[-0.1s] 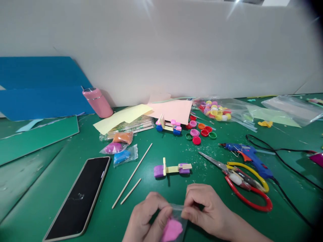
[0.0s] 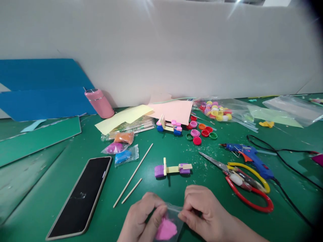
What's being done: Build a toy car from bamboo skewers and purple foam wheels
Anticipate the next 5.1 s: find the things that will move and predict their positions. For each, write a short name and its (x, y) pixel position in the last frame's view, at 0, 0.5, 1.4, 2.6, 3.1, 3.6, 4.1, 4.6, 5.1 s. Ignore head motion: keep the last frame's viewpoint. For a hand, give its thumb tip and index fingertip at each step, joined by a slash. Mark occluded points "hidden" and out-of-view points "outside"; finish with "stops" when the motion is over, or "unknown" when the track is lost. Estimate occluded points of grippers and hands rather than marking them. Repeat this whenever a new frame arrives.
clear bag of pink clay: (167, 228) (128, 198) (131, 197) stops
clear bag of blue clay: (126, 156) (126, 156) (124, 153) (183, 215) (183, 216) (182, 216) (183, 220) (183, 220) (188, 219)
left hand: (164, 207)/(166, 224) (133, 176)/(132, 183) (122, 158)/(123, 160) (187, 213)/(195, 212) (186, 213)/(193, 222) (185, 210)/(193, 218) (186, 214)/(191, 223) (183, 210)/(187, 210) (183, 215)/(191, 210)
right hand: (180, 215)/(192, 223) (183, 206)/(184, 215) (183, 200)/(185, 210) (192, 196)/(195, 209) (191, 199)/(194, 211) (192, 202)/(189, 212) (190, 213)/(192, 215) (190, 212)/(195, 216) (185, 208)/(191, 212)

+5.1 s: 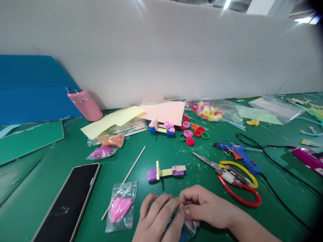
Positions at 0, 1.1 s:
left hand: (176, 222)/(185, 215) (179, 219)/(180, 231)

